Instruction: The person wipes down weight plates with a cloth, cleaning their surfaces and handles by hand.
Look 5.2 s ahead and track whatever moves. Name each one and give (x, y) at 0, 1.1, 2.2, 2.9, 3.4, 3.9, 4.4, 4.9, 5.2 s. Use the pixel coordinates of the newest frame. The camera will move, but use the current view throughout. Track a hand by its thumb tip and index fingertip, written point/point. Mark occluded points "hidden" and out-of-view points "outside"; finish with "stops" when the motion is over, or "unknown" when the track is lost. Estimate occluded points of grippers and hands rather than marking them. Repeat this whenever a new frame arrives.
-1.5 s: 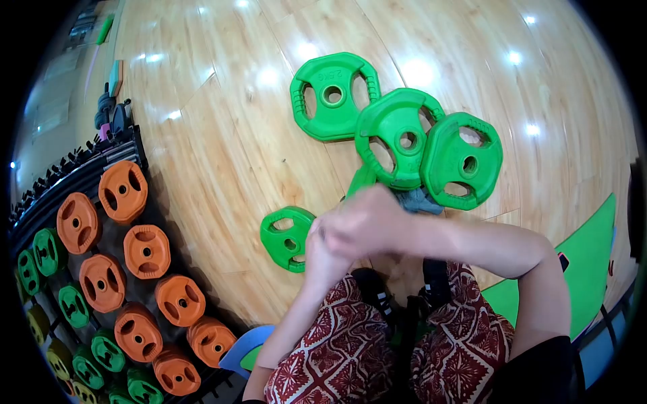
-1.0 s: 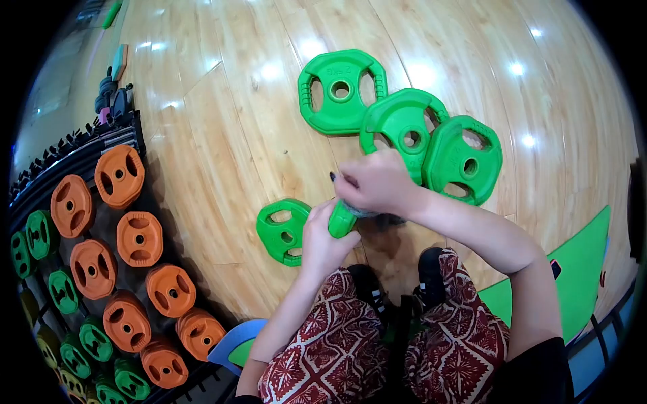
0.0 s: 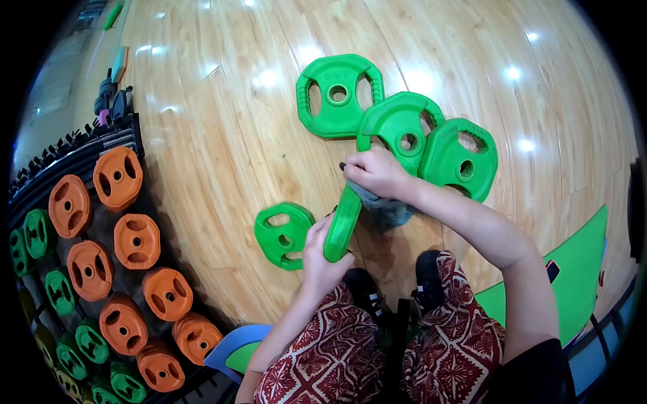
green weight plate: (344, 220) (348, 219) (372, 185) (343, 241) (345, 244) (360, 221) (357, 227) (346, 229) (372, 191)
gray-blue cleaning cloth: (385, 208) (386, 237) (410, 202) (417, 202) (416, 202) (389, 218) (380, 215) (373, 221) (398, 209)
left hand: (348, 252)/(337, 218) (350, 249)/(339, 221) (357, 248)/(348, 226) (356, 246)/(347, 219) (361, 244)/(349, 218) (362, 248)/(353, 215) (363, 244)/(354, 219) (356, 241)/(348, 219) (357, 248)/(350, 225)
right hand: (347, 168)/(357, 174) (371, 221)/(381, 221) (331, 226)/(345, 223) (338, 221)/(350, 218) (341, 212)/(353, 211) (364, 174)/(373, 178) (366, 180)/(374, 184) (354, 194)/(365, 194) (336, 256)/(342, 253)

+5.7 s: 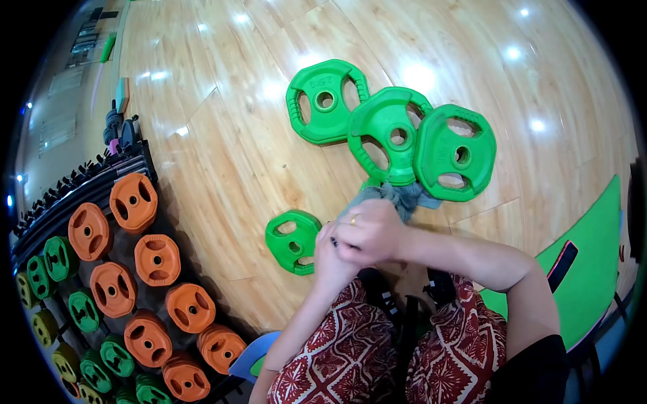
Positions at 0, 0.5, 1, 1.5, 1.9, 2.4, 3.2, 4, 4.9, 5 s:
green weight plate: (368, 186) (368, 186) (368, 185) (355, 213) (344, 235) (344, 233) (351, 227) (366, 215) (342, 253) (353, 226)
gray-blue cleaning cloth: (396, 198) (387, 199) (387, 203) (393, 197) (413, 197) (412, 195) (418, 196) (401, 210) (394, 191) (382, 211)
left hand: (364, 247)/(352, 223) (359, 246)/(350, 222) (356, 243)/(349, 231) (364, 241)/(352, 221) (356, 244)/(344, 221) (356, 242)/(343, 215) (363, 239)/(347, 214) (363, 260)/(356, 237) (356, 253)/(343, 241) (359, 252)/(350, 239)
right hand: (342, 240)/(351, 237) (340, 246)/(351, 242) (327, 244)/(334, 241) (327, 234)/(338, 232) (341, 208)/(349, 207) (342, 203)/(351, 203) (350, 194)/(360, 197) (392, 184)/(402, 194) (336, 231)/(344, 226) (347, 194)/(360, 194)

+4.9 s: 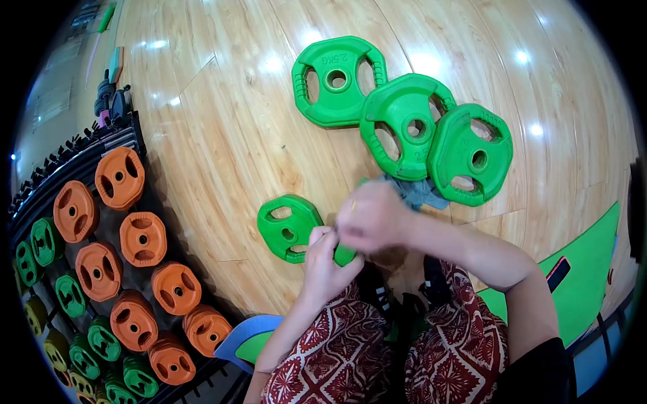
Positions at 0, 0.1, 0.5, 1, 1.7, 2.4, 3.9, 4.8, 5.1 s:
green weight plate: (345, 252) (358, 224) (358, 229) (349, 239) (349, 240) (349, 242) (352, 236) (345, 226) (347, 227)
gray-blue cleaning cloth: (410, 193) (393, 211) (428, 191) (418, 191) (409, 189) (417, 193) (420, 190) (395, 217) (396, 226)
right hand: (342, 231)/(351, 226) (357, 189)/(370, 190) (356, 194)/(367, 192) (348, 208)/(358, 207) (342, 228)/(356, 229) (348, 219)/(362, 219) (345, 206)/(361, 209) (360, 191)/(375, 206) (361, 193)/(378, 215)

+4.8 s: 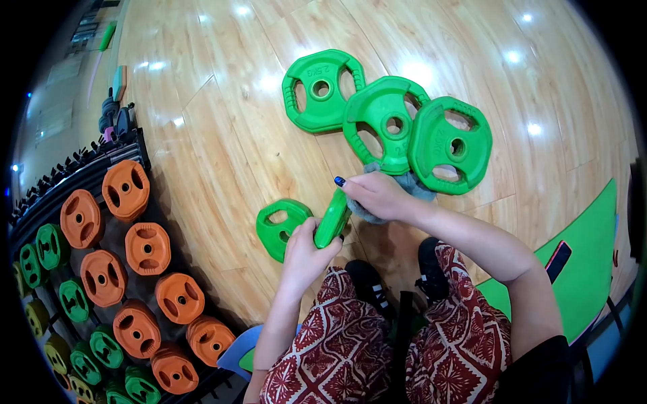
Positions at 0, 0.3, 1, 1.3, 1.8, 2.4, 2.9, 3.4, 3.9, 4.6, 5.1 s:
green weight plate: (333, 217) (335, 219) (341, 211) hidden hidden hidden hidden hidden hidden (338, 229) (345, 226)
gray-blue cleaning cloth: (378, 205) (380, 213) (374, 205) (390, 191) (383, 181) (373, 185) (381, 181) (383, 183) (379, 180) (400, 180) (405, 180)
left hand: (337, 240)/(325, 229) (340, 242)/(326, 229) (344, 242)/(330, 234) (356, 245)/(345, 230) (359, 244)/(352, 229) (348, 244)/(345, 232) (344, 238)/(340, 224) (352, 237)/(348, 221) (355, 244)/(351, 229) (350, 245)/(345, 227) (348, 249)/(346, 228)
right hand: (342, 182)/(359, 197) (344, 183)/(362, 204) (364, 169)/(374, 195) (313, 233)/(330, 232) (328, 219)/(342, 219) (322, 246)/(325, 241) (318, 226)/(330, 220) (325, 235)/(336, 232) (321, 238)/(337, 230) (321, 204)/(338, 201) (329, 193)/(345, 194)

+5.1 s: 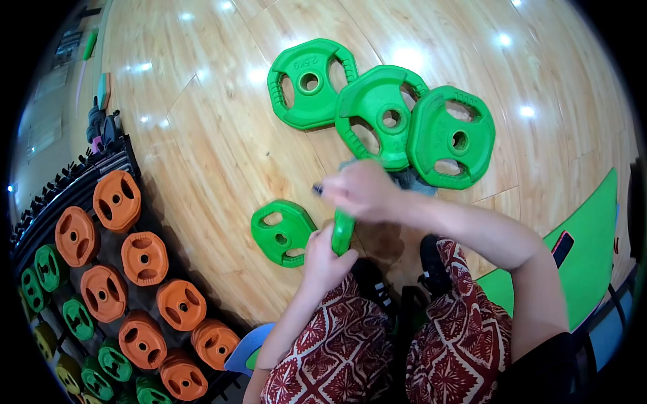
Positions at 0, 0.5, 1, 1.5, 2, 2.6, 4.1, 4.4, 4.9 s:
green weight plate: (343, 228) (346, 219) (344, 216) (332, 235) (337, 255) (330, 234) (327, 219) (322, 228) (319, 223)
gray-blue cleaning cloth: (406, 181) (398, 182) (376, 199) (394, 189) (389, 193) (404, 194) (293, 223) (327, 242) (337, 243)
left hand: (348, 252)/(345, 230) (346, 247)/(346, 230) (349, 250)/(343, 232) (333, 269)/(328, 246) (340, 286)/(337, 272) (342, 256)/(335, 240) (357, 258)/(354, 249) (340, 264)/(337, 251) (334, 253)/(334, 246)
right hand: (325, 198)/(342, 197) (326, 173)/(343, 182) (332, 160)/(339, 173) (332, 178)/(334, 182) (327, 207)/(340, 217) (320, 193)/(334, 199) (308, 264)/(312, 265) (295, 212)/(307, 215) (293, 201)/(301, 201)

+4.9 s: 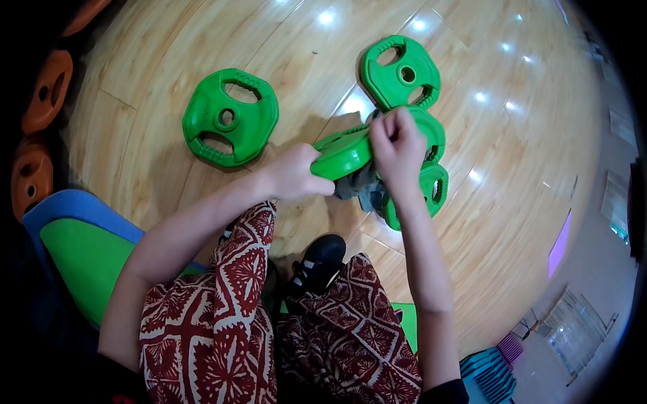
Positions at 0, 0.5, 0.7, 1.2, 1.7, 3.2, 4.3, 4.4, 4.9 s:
green weight plate: (342, 154) (348, 150) (350, 143) (354, 161) (347, 162) (356, 162) (312, 172) (314, 171) (319, 170)
gray-blue cleaning cloth: (362, 187) (362, 186) (367, 183) (373, 190) (376, 191) (397, 180) (375, 119) (371, 161) (377, 169)
left hand: (329, 191)/(317, 183) (346, 177)/(328, 179) (345, 170)/(329, 173) (334, 195)/(321, 188) (331, 197)/(319, 188) (334, 206)/(324, 192) (286, 221)/(288, 201) stops
right hand: (374, 121)/(386, 131) (371, 119)/(381, 127) (379, 111)/(393, 122) (390, 129)/(395, 133) (387, 139)/(395, 149) (405, 141)/(416, 152) (357, 140)/(377, 148) (362, 134)/(378, 139) (367, 122)/(379, 126)

